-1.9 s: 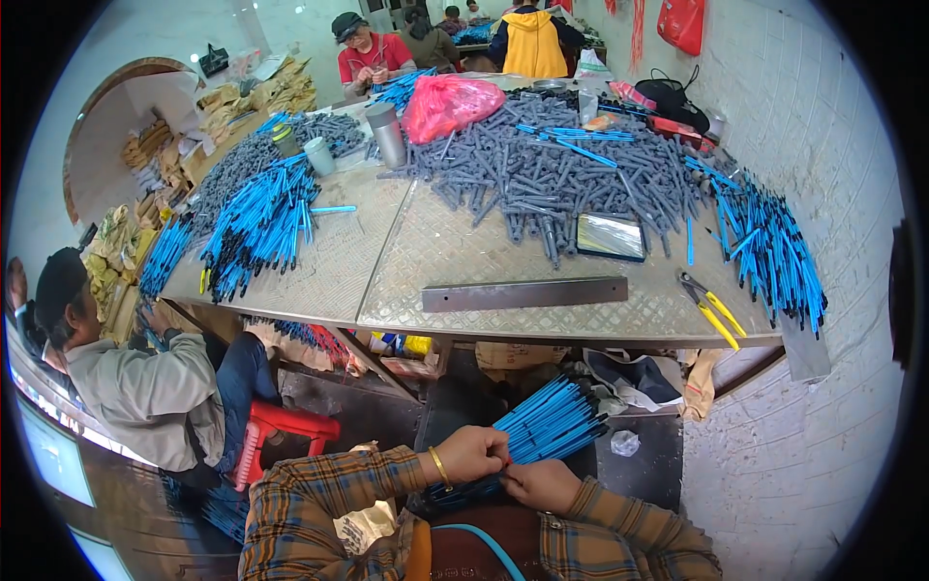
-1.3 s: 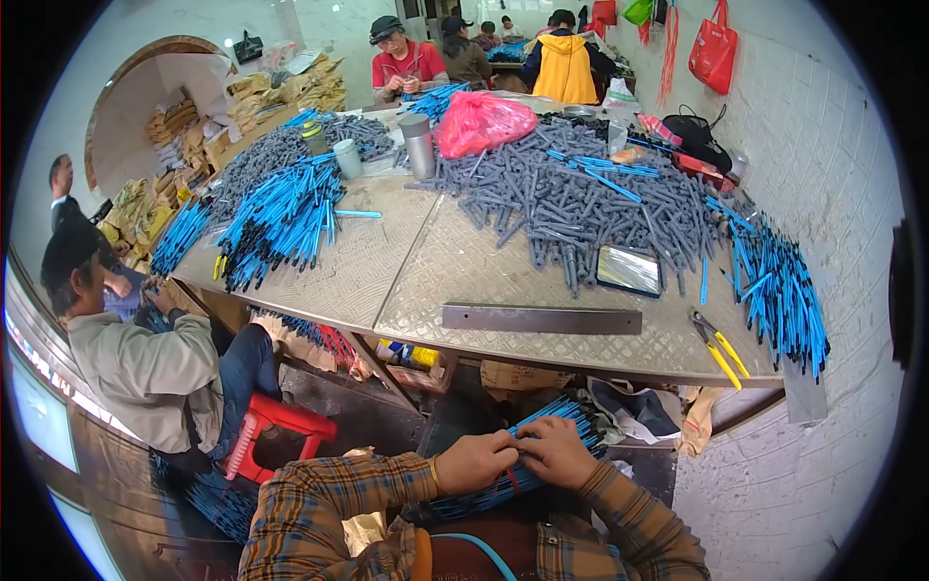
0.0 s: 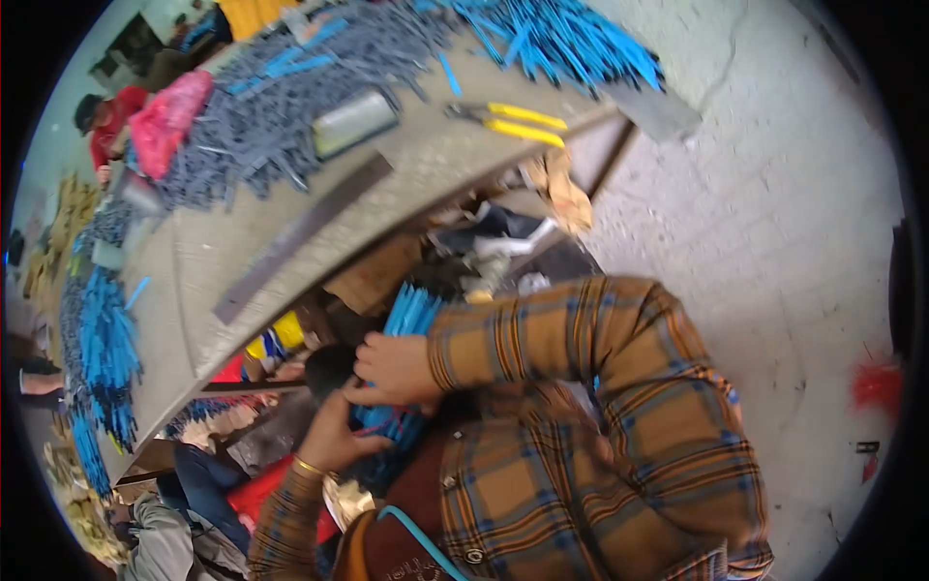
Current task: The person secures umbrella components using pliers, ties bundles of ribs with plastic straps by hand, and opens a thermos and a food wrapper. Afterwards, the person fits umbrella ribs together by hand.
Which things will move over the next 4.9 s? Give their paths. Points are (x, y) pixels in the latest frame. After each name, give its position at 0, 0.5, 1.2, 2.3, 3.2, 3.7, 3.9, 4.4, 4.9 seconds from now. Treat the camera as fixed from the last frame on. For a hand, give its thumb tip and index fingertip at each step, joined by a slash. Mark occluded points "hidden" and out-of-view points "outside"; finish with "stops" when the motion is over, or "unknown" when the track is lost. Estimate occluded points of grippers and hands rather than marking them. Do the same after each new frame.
bundle of blue umbrella ribs tied with red strap: (398, 381) (587, 301) (555, 300) (577, 320) stops
silver thermos body: (141, 196) (141, 196) (141, 196) (124, 208) (292, 375) (289, 396) (291, 393) (292, 399) (292, 404)
gray thermos lid: (116, 180) (116, 180) (116, 180) (98, 187) (243, 365) (212, 397) (207, 396) (246, 363) (246, 403)
left hand: (385, 443)/(363, 383) (449, 367)/(460, 287) (329, 345)/(329, 313) (126, 187)/(102, 204) (328, 395)/(268, 318) (333, 427)/(267, 328) (338, 420)/(269, 326) unknown
right hand: (429, 406)/(352, 391) (619, 343)/(643, 268) (581, 299)/(586, 280) (422, 341)/(413, 339) (277, 402)/(209, 356) (258, 441)/(164, 361) (267, 429)/(156, 361) (295, 393)/(210, 334) (305, 430)/(212, 402)

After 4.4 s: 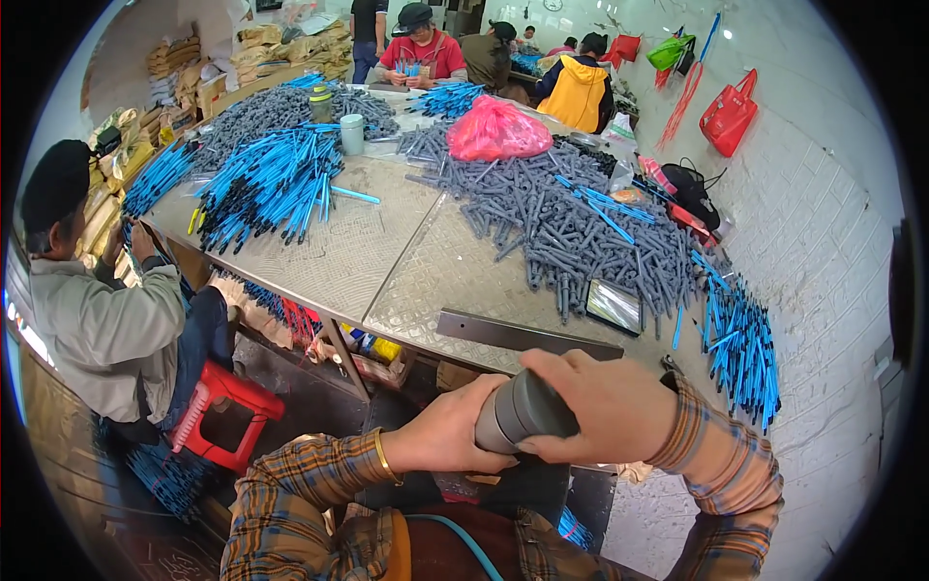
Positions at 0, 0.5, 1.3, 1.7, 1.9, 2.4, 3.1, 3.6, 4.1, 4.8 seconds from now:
silver thermos body: (493, 438) (485, 439) (485, 461) (513, 515) (525, 511) (545, 497) (486, 451) (492, 431) (486, 449) (520, 445)
gray thermos lid: (537, 408) (531, 435) (639, 410) (646, 450) (649, 455) (656, 462) (583, 424) (537, 413) (537, 438) (613, 420)
right hand: (556, 452)/(530, 368) (547, 476)/(504, 408) (638, 490)/(636, 352) (679, 478)/(657, 364) (679, 486)/(651, 377) (670, 496)/(646, 385) (611, 511)/(616, 388) (543, 454)/(564, 386) (544, 461)/(526, 396) (590, 482)/(580, 407)

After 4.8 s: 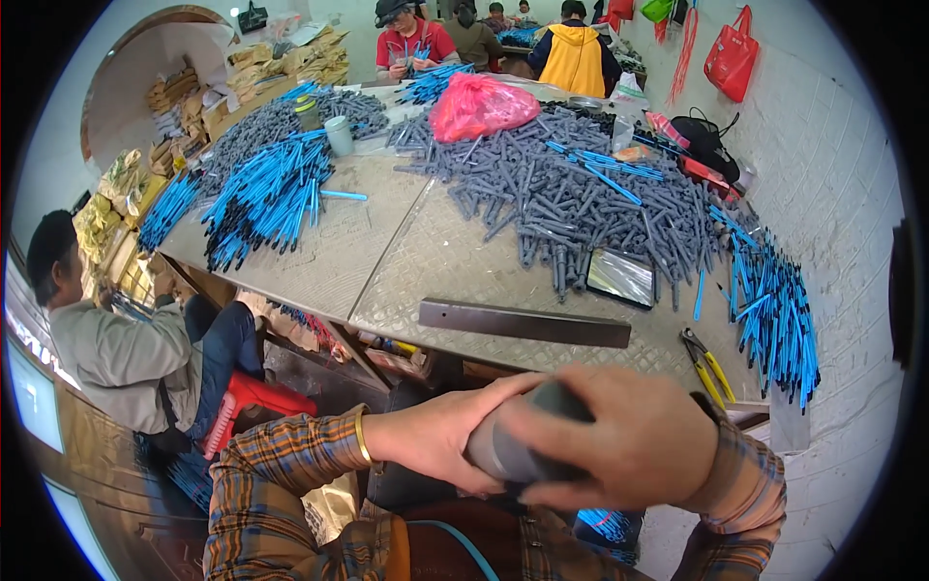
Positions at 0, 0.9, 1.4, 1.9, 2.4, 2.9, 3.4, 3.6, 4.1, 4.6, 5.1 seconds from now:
silver thermos body: (491, 444) (500, 191) (379, 144) (386, 148) stops
gray thermos lid: (546, 433) (519, 162) (376, 125) (379, 115) stops
pink plastic bag: (479, 109) (479, 109) (465, 106) (469, 116) (479, 114) (465, 114) (466, 119) (479, 122) stops
white and green snack packet: hidden hidden hidden hidden hidden hidden hidden (510, 126) (510, 137) (521, 144) (519, 116)
left hand: (497, 483)/(546, 372) (512, 215)/(489, 151) (397, 149)/(363, 135) (424, 114)/(399, 87) (455, 108)/(450, 109) (466, 113)/(463, 103) (490, 159)/(498, 141) (495, 161)/(499, 142) (492, 172)/(493, 155) stops
right hand: (543, 498)/(522, 410) (546, 168)/(552, 148) (502, 111)/(503, 103) (498, 103)/(497, 96) (526, 98)/(528, 95) (511, 111)/(498, 99) (511, 112)/(497, 95) (522, 133)/(515, 126) (522, 136)/(518, 128) (530, 149)/(534, 140) (530, 115)/(530, 126)

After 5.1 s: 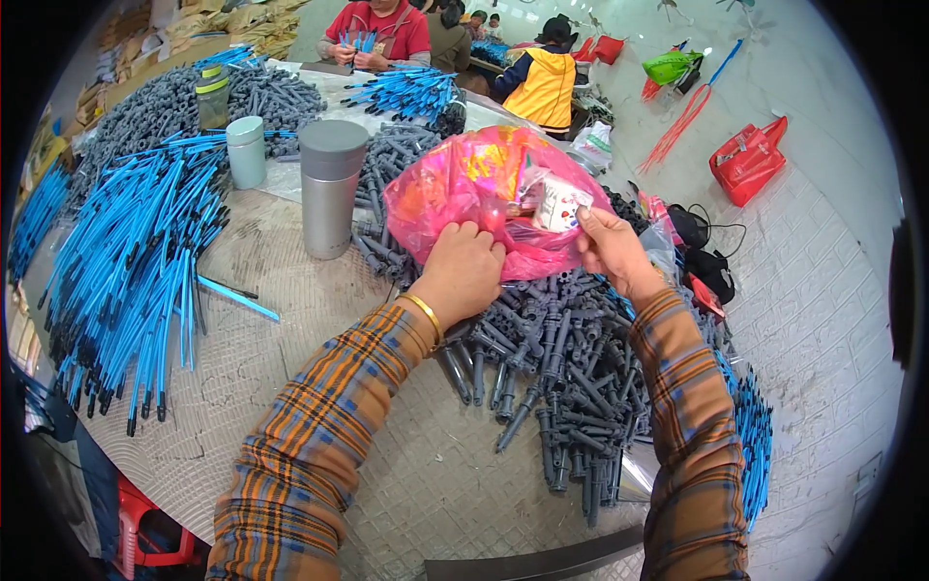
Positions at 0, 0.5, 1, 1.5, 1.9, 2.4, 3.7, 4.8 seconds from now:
pink plastic bag: (491, 199) (511, 208) stops
white and green snack packet: (560, 205) (620, 303) (590, 484) (572, 477) (549, 508) (545, 529) (544, 489) (588, 545)
left hand: (494, 289)/(494, 258) (612, 348)/(624, 308) (582, 499)/(581, 476) (574, 484)/(574, 467) (556, 494)/(552, 483) (542, 511)/(546, 504) (517, 446)/(520, 456) (563, 560)/(583, 539)
right hand: (578, 211)/(573, 228) (649, 294)/(639, 324) (596, 489)/(579, 473) (571, 486)/(563, 454) (579, 489)/(575, 474) (563, 507)/(569, 504) (568, 505)/(576, 496) (603, 556)/(614, 547)

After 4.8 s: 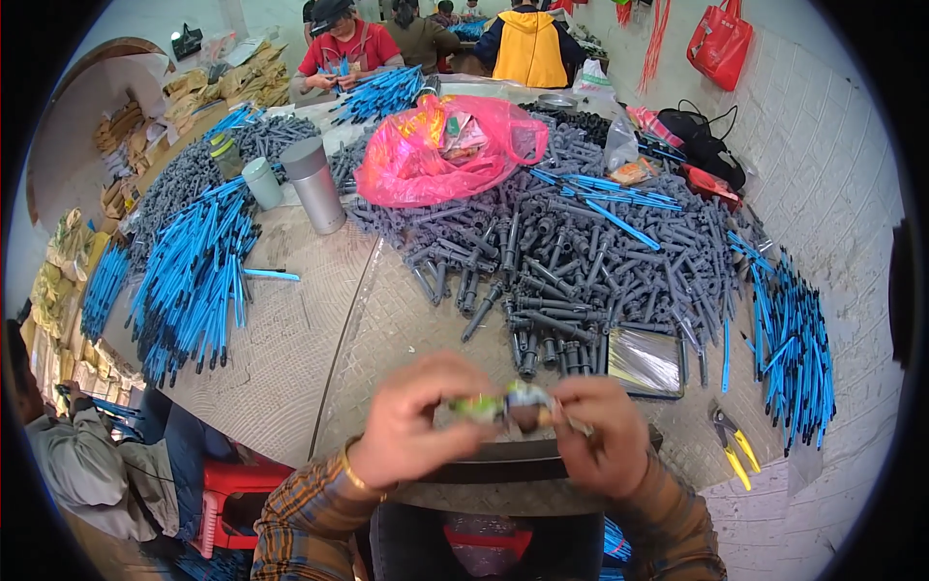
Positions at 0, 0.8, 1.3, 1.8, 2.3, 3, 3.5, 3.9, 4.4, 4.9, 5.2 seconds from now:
white and green snack packet: (515, 408) (519, 511) (521, 514) (526, 416) (515, 386) (530, 393) (548, 387) (529, 388) (516, 380) (497, 378) (531, 361)
left hand: (488, 422)/(496, 393) (490, 548)/(507, 543) (471, 561)/(496, 560) (508, 450)/(517, 391) (496, 408)/(510, 373) (501, 395)/(508, 360) (511, 387)/(517, 358) (502, 394)/(484, 385) (491, 389)/(476, 386) (492, 391)/(473, 386) (516, 409)/(514, 394)
right hand: (550, 432)/(553, 417) (559, 544)/(582, 539) (567, 553)/(588, 549) (554, 429)/(557, 419) (554, 405)/(558, 393) (553, 407)/(552, 384) (552, 401)/(552, 363) (541, 418)/(538, 373) (543, 398)/(549, 373) (500, 424)/(516, 402) (531, 398)/(549, 380)

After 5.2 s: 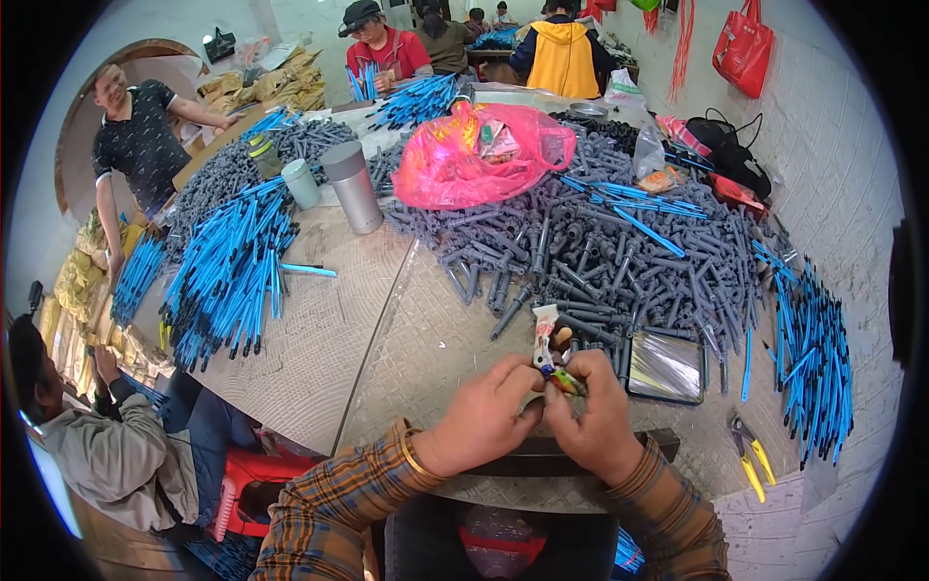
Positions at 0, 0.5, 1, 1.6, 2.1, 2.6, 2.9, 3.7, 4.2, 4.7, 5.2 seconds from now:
white and green snack packet: (553, 356) (534, 362) (523, 377) (503, 479) (512, 484) (511, 490) (514, 493) (530, 403) (525, 399) (520, 399) (517, 402)
left hand: (537, 402)/(535, 386) (520, 377)/(522, 358) (519, 388)/(509, 371) (524, 484)/(548, 466) (505, 498)/(529, 474) (505, 501)/(527, 483) (501, 503)/(528, 488) (521, 423)/(530, 394) (528, 424)/(536, 392) (527, 408)/(533, 392) (527, 413)/(531, 393)
right hand: (552, 391)/(569, 374) (560, 394)/(564, 372) (554, 398)/(555, 379) (565, 509)/(567, 502) (562, 498)/(567, 487) (565, 503)/(571, 495) (565, 514)/(558, 488) (562, 403)/(565, 375) (560, 413)/(556, 385) (560, 417)/(549, 383) (557, 423)/(546, 380)

